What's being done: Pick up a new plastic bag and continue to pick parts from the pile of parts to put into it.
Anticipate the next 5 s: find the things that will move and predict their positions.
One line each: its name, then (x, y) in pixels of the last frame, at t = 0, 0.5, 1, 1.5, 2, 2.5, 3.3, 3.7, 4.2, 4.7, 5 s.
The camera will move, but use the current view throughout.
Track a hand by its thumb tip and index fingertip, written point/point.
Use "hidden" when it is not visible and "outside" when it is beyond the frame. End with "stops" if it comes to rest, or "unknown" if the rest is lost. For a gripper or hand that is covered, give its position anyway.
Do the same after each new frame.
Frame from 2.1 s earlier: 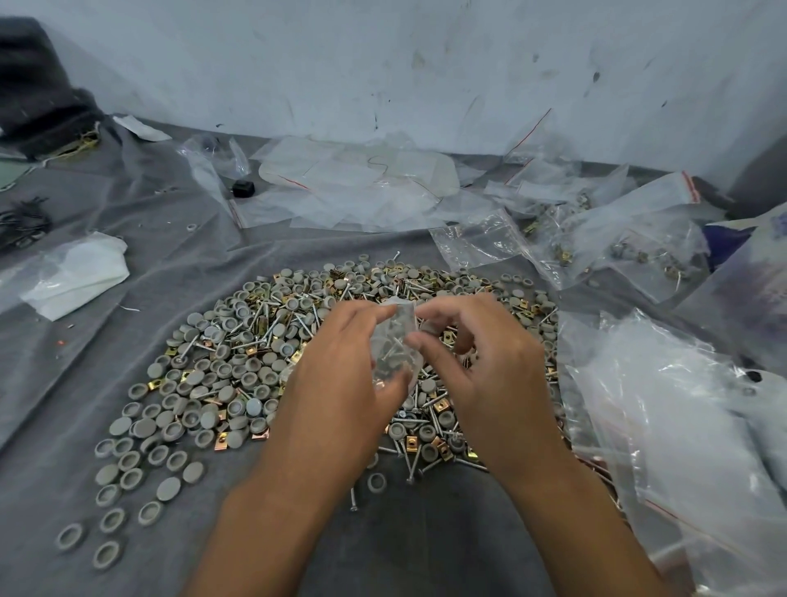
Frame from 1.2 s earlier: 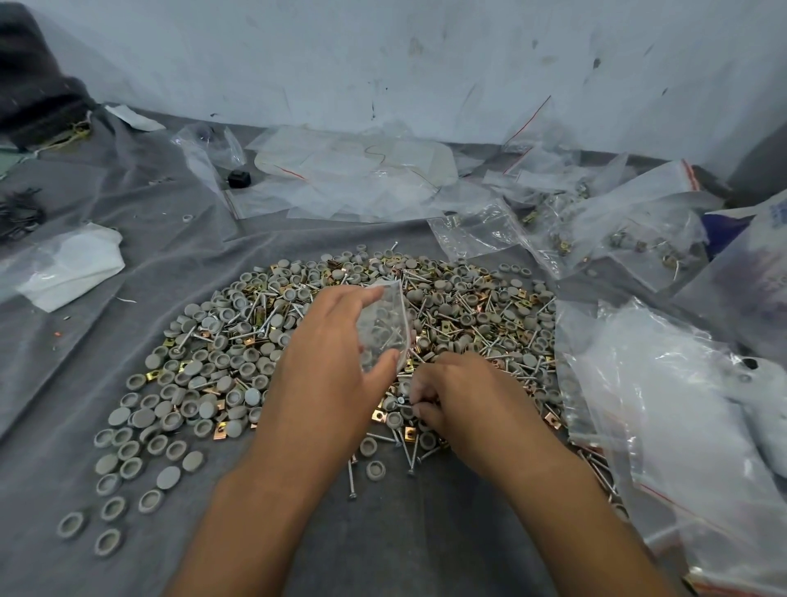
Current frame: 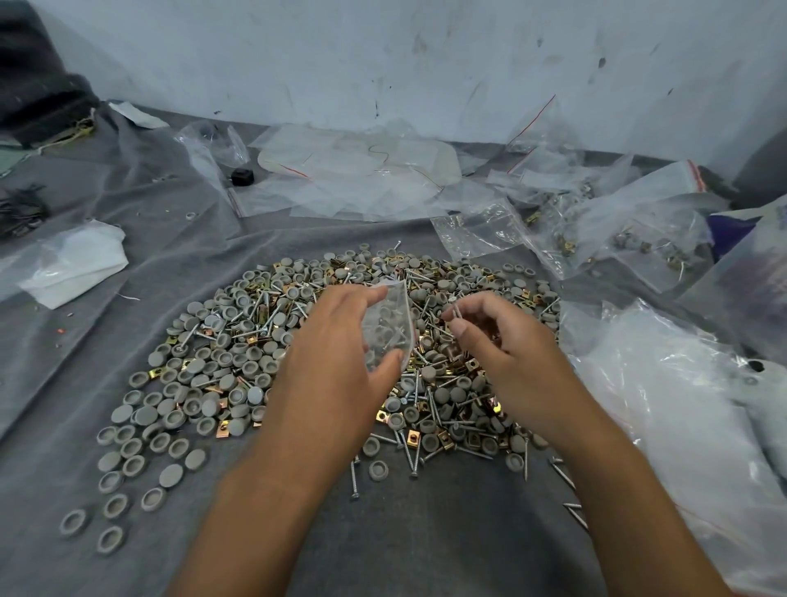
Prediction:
silver screw: (457, 313) (417, 309) hidden hidden hidden hidden hidden hidden hidden hidden hidden
right hand: (452, 318)/(444, 319) (400, 317)/(405, 307) (433, 319)/(437, 319) (423, 392)/(427, 363) (421, 389)/(432, 373) (420, 355)/(423, 359) (416, 396)/(408, 379) (416, 386)/(422, 383) (405, 388)/(421, 371) (425, 385)/(420, 366) (429, 365)/(433, 365)

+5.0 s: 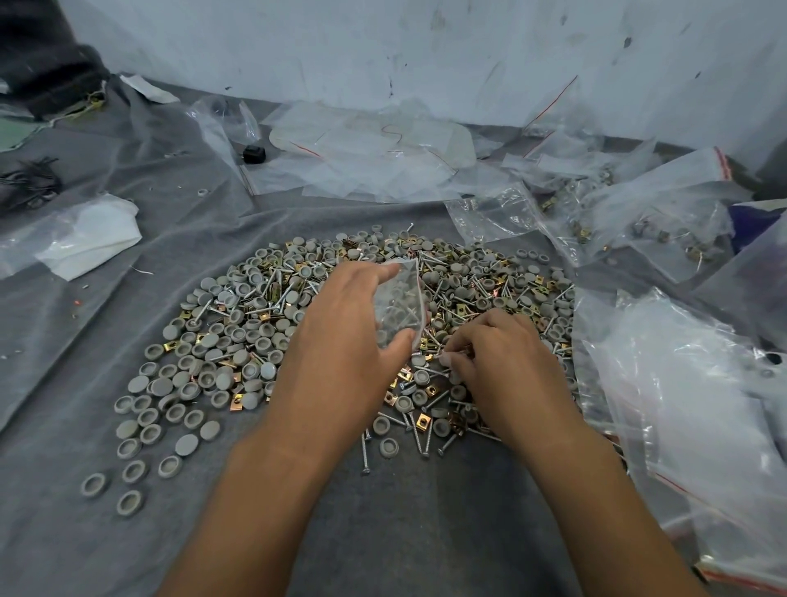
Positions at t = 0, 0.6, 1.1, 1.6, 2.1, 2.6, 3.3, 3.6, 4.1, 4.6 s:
silver screw: hidden (437, 372) (469, 282) hidden hidden hidden hidden hidden hidden hidden
right hand: (442, 347)/(445, 347) (436, 372)/(444, 366) (451, 277)/(464, 280) (400, 299)/(409, 278) (406, 428)/(414, 409) (417, 410)/(421, 399) (447, 415)/(445, 405) (445, 394)/(447, 393) (416, 294)/(447, 285) (452, 413)/(449, 392)

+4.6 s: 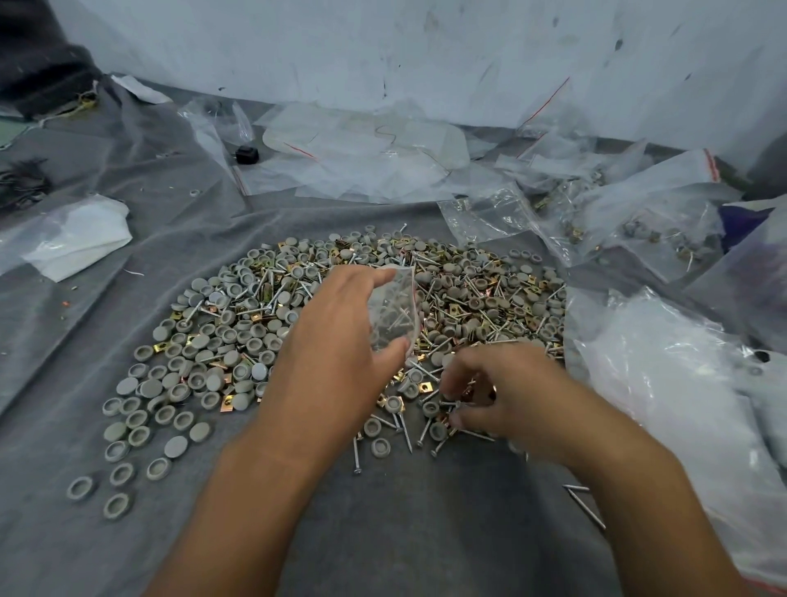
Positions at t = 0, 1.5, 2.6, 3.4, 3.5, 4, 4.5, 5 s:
clear zip bag with red seal: (392, 309) (395, 308) (394, 311) (376, 300) (377, 299) (375, 298) (375, 300) (391, 308)
left hand: (413, 341)/(399, 267) (412, 336)/(400, 264) (415, 341)/(399, 269) (395, 326)/(381, 258) (395, 325)/(379, 257) (393, 324)/(376, 255) (391, 327)/(377, 257) (417, 337)/(403, 270)
right hand: (444, 413)/(440, 392) (408, 412)/(399, 396) (418, 297)/(428, 289) (396, 379)/(400, 382) (380, 376)/(395, 379) (377, 385)/(370, 382) (370, 400)/(378, 401) (420, 295)/(433, 287)

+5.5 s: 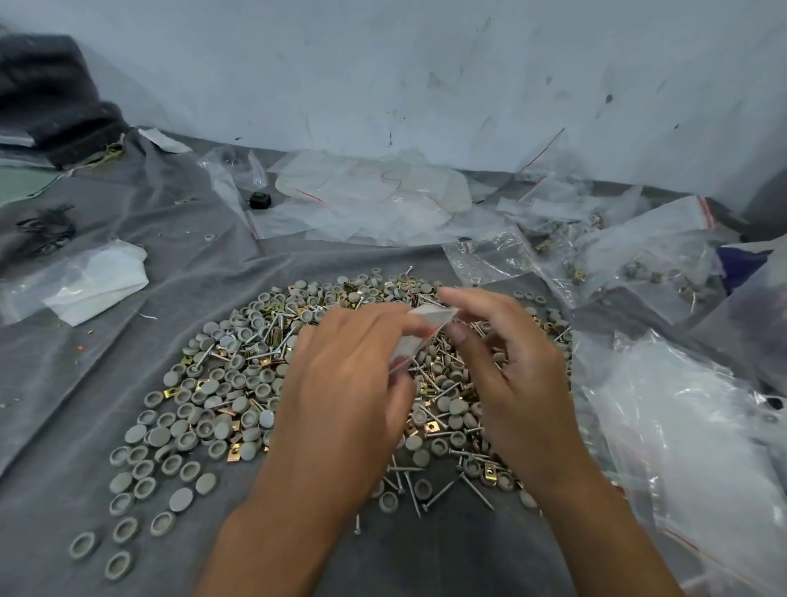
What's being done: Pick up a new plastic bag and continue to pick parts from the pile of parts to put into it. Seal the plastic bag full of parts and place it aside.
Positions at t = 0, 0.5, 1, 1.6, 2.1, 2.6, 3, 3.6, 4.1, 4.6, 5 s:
clear zip bag with red seal: (418, 334) (428, 393) (436, 372) (431, 370) (435, 380) (436, 376) (448, 380) (454, 378) (458, 375) hidden hidden
left hand: (402, 369)/(422, 325) (423, 332)/(373, 290) (426, 339)/(378, 289) (430, 338)/(373, 284) (452, 353)/(396, 305) (447, 358)/(397, 297) (427, 361)/(378, 338) (440, 335)/(391, 313) (419, 341)/(380, 298) (382, 302)/(358, 277) (382, 297)/(364, 275)
right hand: (455, 319)/(442, 289) (488, 319)/(479, 307) (493, 323)/(482, 315) (487, 327)/(473, 320) (466, 346)/(480, 317) (455, 355)/(479, 308) (476, 350)/(496, 286) (489, 366)/(528, 269) (471, 331)/(500, 307) (718, 196)/(737, 184) (712, 517)/(694, 466)

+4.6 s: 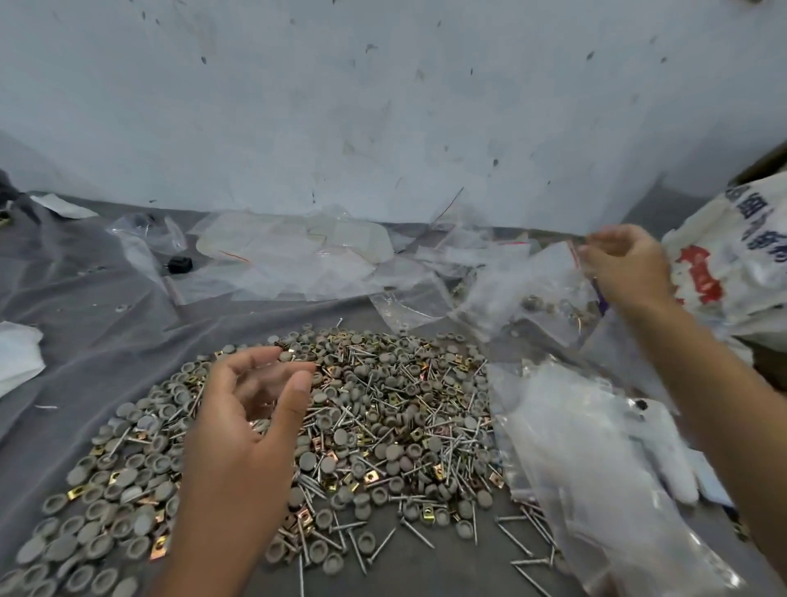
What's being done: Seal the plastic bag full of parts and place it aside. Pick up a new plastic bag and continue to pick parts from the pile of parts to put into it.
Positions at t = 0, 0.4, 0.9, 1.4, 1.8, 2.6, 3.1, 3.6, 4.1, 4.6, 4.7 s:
clear zip bag with red seal: hidden (599, 462) (464, 338) (383, 371) (333, 357) (350, 407) (339, 395) (356, 417) (341, 389) (311, 413) (314, 414)
grey plastic cap: hidden hidden hidden hidden hidden hidden (345, 508) (357, 425) hidden hidden hidden
left hand: (308, 373)/(285, 350) (307, 368)/(290, 348) (462, 439)/(434, 405) (348, 411)/(341, 412) (254, 385)/(285, 364) (334, 429)/(325, 369) (327, 416)/(311, 361) (354, 450)/(351, 391) (331, 405)/(313, 347) (305, 440)/(312, 378) (318, 446)/(320, 379)
right hand: (572, 249)/(583, 239) (614, 514)/(594, 471) (452, 340)/(445, 343) (340, 415)/(364, 390) (337, 470)/(342, 450) (352, 485)/(338, 474) (335, 512)/(336, 495) (360, 427)/(359, 414) (375, 425)/(375, 418) (332, 498)/(316, 498) (335, 503)/(321, 502)

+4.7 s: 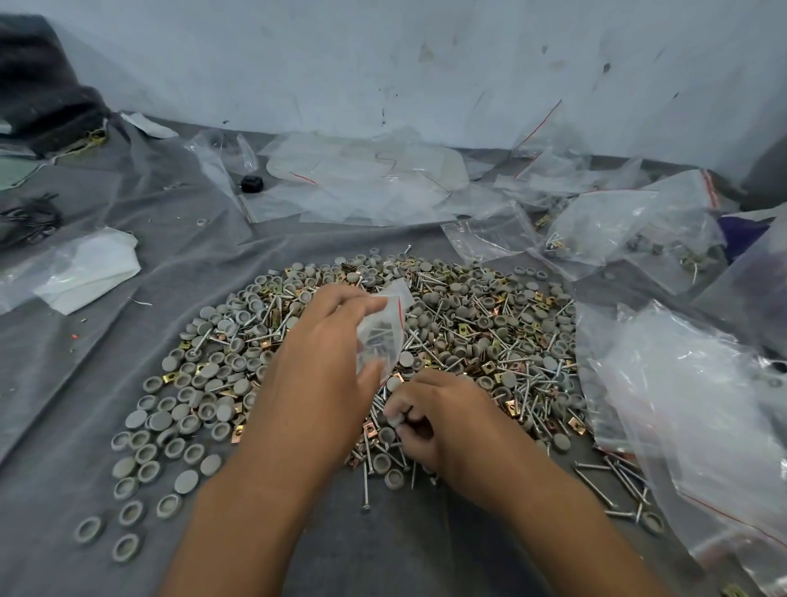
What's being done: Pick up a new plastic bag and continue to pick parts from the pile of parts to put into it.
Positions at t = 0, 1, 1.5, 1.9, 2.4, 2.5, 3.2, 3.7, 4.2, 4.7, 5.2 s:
clear zip bag with red seal: (382, 329) (374, 326) (373, 326) (375, 326) (383, 328) (384, 329) (391, 332) (391, 328) (389, 327) (392, 330) (403, 343)
grey plastic cap: hidden hidden hidden hidden (387, 417) (408, 355) hidden hidden hidden hidden hidden
silver screw: hidden hidden hidden hidden hidden hidden hidden hidden (412, 447) (455, 327) hidden
left hand: (385, 361)/(390, 293) (377, 353)/(378, 286) (377, 355)/(373, 287) (379, 354)/(375, 286) (387, 353)/(383, 288) (391, 356)/(389, 291) (391, 351)/(392, 293) (389, 353)/(392, 293) (391, 352)/(390, 289) (403, 358)/(395, 288) (421, 370)/(411, 304)
right hand: (398, 420)/(384, 418) (394, 394)/(395, 387) (391, 426)/(385, 425) (384, 420)/(370, 413) (384, 409)/(382, 409) (414, 355)/(409, 350) (427, 422)/(414, 410) (407, 431)/(396, 429) (408, 440)/(403, 435) (469, 329)/(466, 337) (421, 343)/(422, 316)

